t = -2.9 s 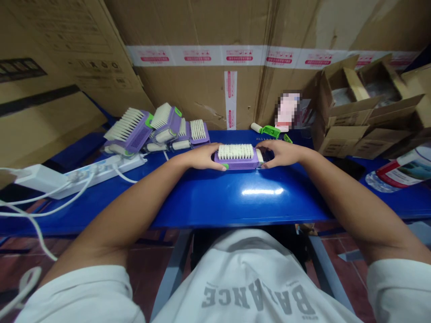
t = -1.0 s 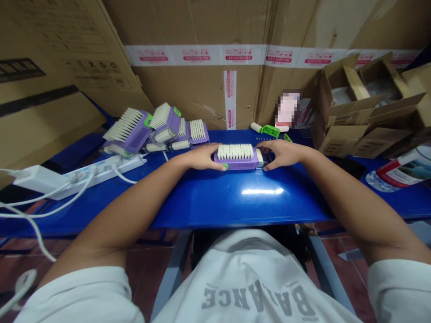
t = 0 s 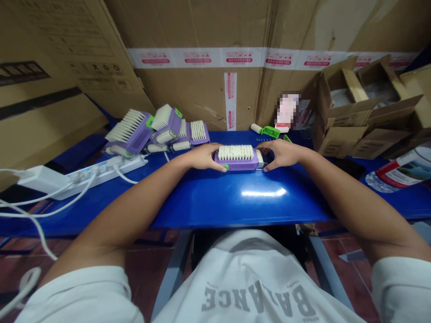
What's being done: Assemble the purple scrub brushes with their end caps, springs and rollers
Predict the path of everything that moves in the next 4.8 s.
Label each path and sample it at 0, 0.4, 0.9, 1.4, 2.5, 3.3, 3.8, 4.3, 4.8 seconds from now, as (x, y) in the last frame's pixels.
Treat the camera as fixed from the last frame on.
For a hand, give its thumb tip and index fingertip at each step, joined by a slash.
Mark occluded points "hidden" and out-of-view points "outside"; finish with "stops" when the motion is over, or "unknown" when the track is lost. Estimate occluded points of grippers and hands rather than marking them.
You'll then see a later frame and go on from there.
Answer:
right hand: (264, 172)/(254, 153) (264, 172)/(254, 154) (263, 171)/(254, 154) (263, 171)/(254, 155) (262, 172)/(254, 155) (262, 172)/(251, 151) (259, 171)/(252, 153) (260, 165)/(253, 142) (255, 150)/(254, 146)

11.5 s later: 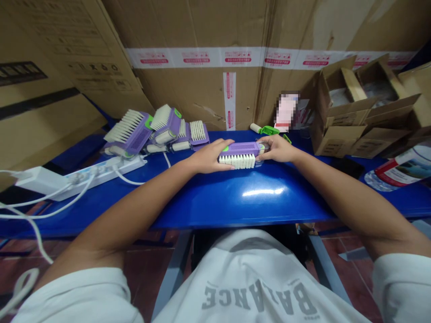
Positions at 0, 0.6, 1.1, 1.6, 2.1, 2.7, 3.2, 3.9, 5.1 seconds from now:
purple scrub brush with white bristles: (240, 154) (241, 154) (241, 154) (239, 150) (241, 140) (241, 138) (241, 148) (243, 152) (242, 153)
clear plastic end cap: (263, 153) (263, 152) (262, 152) (263, 149) (274, 141) (272, 137) (269, 145) (267, 148) (266, 148)
left hand: (234, 169)/(235, 142) (233, 169)/(235, 142) (233, 168)/(235, 142) (231, 165)/(232, 138) (226, 157)/(228, 133) (224, 153)/(228, 133) (232, 162)/(231, 137) (240, 170)/(235, 141) (238, 171)/(235, 143)
right hand: (255, 162)/(254, 150) (254, 162)/(254, 149) (254, 162)/(254, 150) (253, 159)/(251, 145) (258, 148)/(257, 133) (255, 150)/(258, 131) (254, 157)/(251, 139) (254, 139)/(254, 140) (250, 152)/(252, 142)

